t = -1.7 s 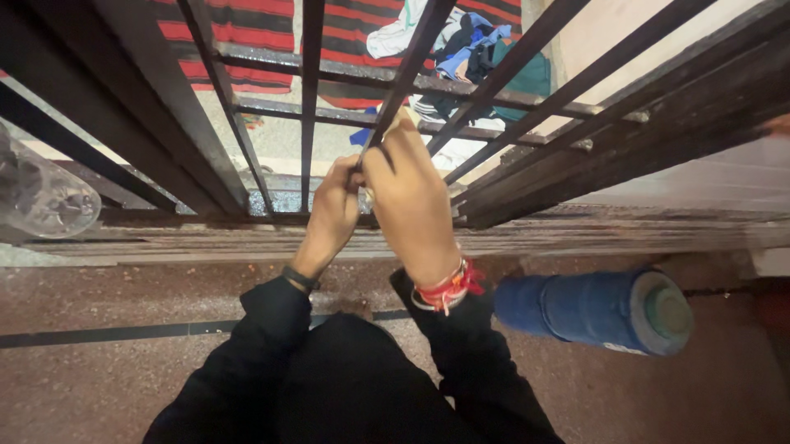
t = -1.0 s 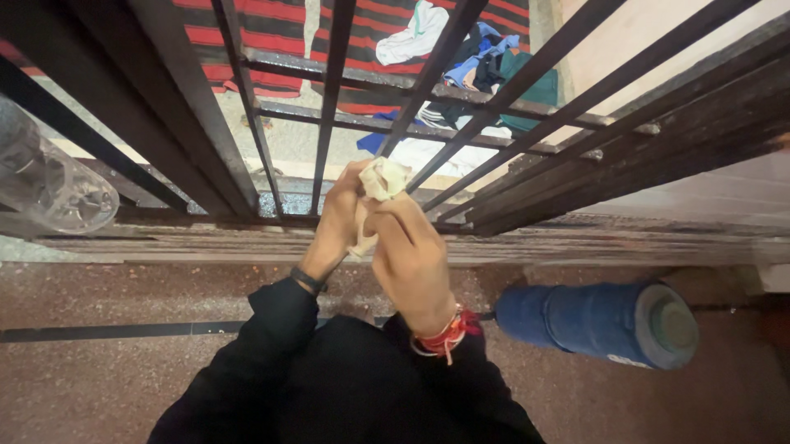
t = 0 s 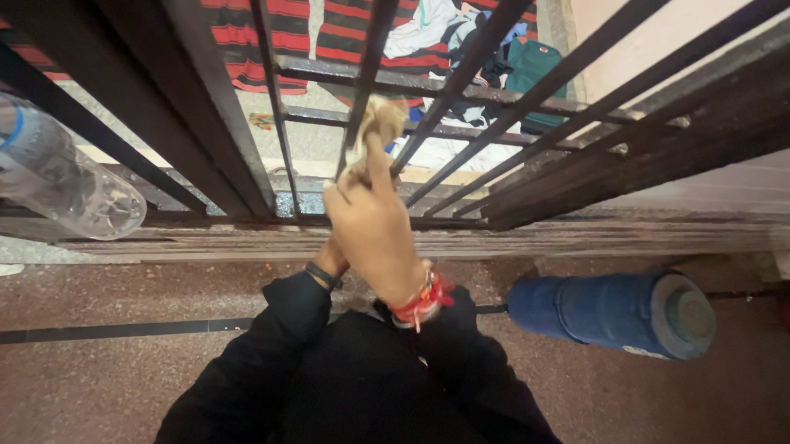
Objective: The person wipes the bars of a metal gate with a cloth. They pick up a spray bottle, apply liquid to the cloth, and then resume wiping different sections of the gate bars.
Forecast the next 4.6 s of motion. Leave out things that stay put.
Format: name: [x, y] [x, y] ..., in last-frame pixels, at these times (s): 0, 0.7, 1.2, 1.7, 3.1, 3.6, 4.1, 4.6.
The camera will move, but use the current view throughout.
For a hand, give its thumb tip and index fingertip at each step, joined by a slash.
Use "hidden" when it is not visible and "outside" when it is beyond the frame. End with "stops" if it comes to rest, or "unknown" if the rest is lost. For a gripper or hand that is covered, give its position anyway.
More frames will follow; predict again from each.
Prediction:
pale yellow cloth: [377, 128] [395, 135] [394, 144] [390, 125] [303, 126] [304, 121] [306, 108] [316, 114]
left hand: [392, 218]/[387, 182] [385, 216]/[386, 193] [389, 207]/[393, 185] [396, 197]/[393, 164] [319, 158]/[319, 125] [329, 160]/[332, 125] [321, 151]/[330, 119] [316, 138]/[319, 122]
right hand: [336, 190]/[334, 187] [360, 185]/[367, 185] [373, 181]/[373, 166] [374, 164]/[367, 125] [350, 191]/[354, 163] [432, 161]/[440, 121] [408, 169]/[436, 122] [393, 178]/[430, 126]

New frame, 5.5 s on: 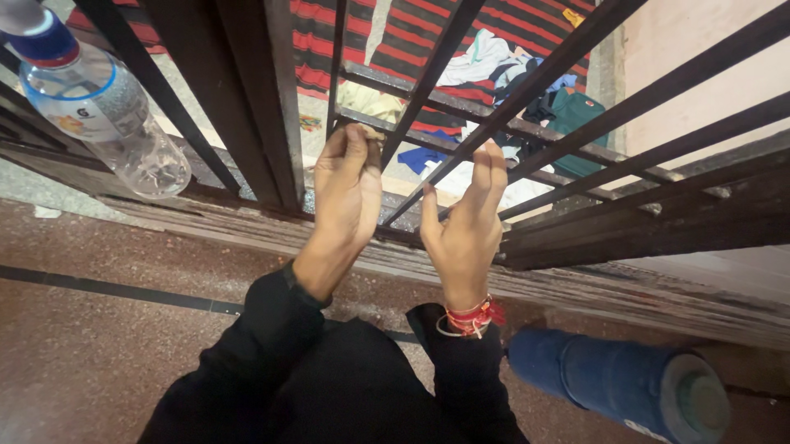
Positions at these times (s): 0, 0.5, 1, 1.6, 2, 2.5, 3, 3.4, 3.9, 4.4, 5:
pale yellow cloth: [368, 107] [378, 108] [327, 87] [319, 178] [316, 186] [341, 65] [328, 110] [306, 64] [287, 114] [255, 67] [293, 92]
left hand: [353, 134]/[361, 131] [370, 141]/[373, 130] [346, 127]/[328, 97] [331, 199]/[329, 186] [327, 204]/[327, 194] [359, 111]/[347, 85] [340, 134]/[334, 119] [327, 103]/[321, 83] [311, 131]/[302, 117] [285, 88]/[272, 78] [309, 130]/[321, 112]
right hand: [431, 186]/[484, 143] [432, 188]/[490, 146] [437, 190]/[493, 148] [439, 187]/[498, 151] [437, 188]/[496, 154] [437, 190]/[500, 152] [642, 373]/[519, 327] [479, 235]/[464, 239] [443, 201]/[447, 192] [433, 198]/[439, 193] [430, 198]/[437, 196]

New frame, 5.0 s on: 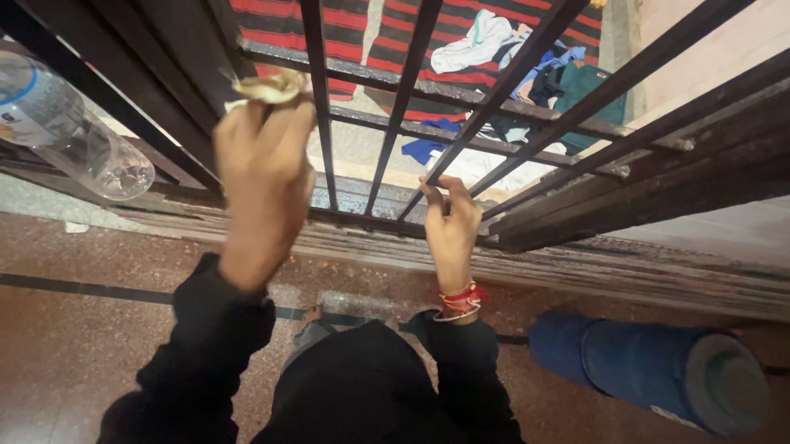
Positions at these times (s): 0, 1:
pale yellow cloth: [269, 89] [365, 156]
left hand: [290, 126]/[299, 106] [373, 188]/[396, 151]

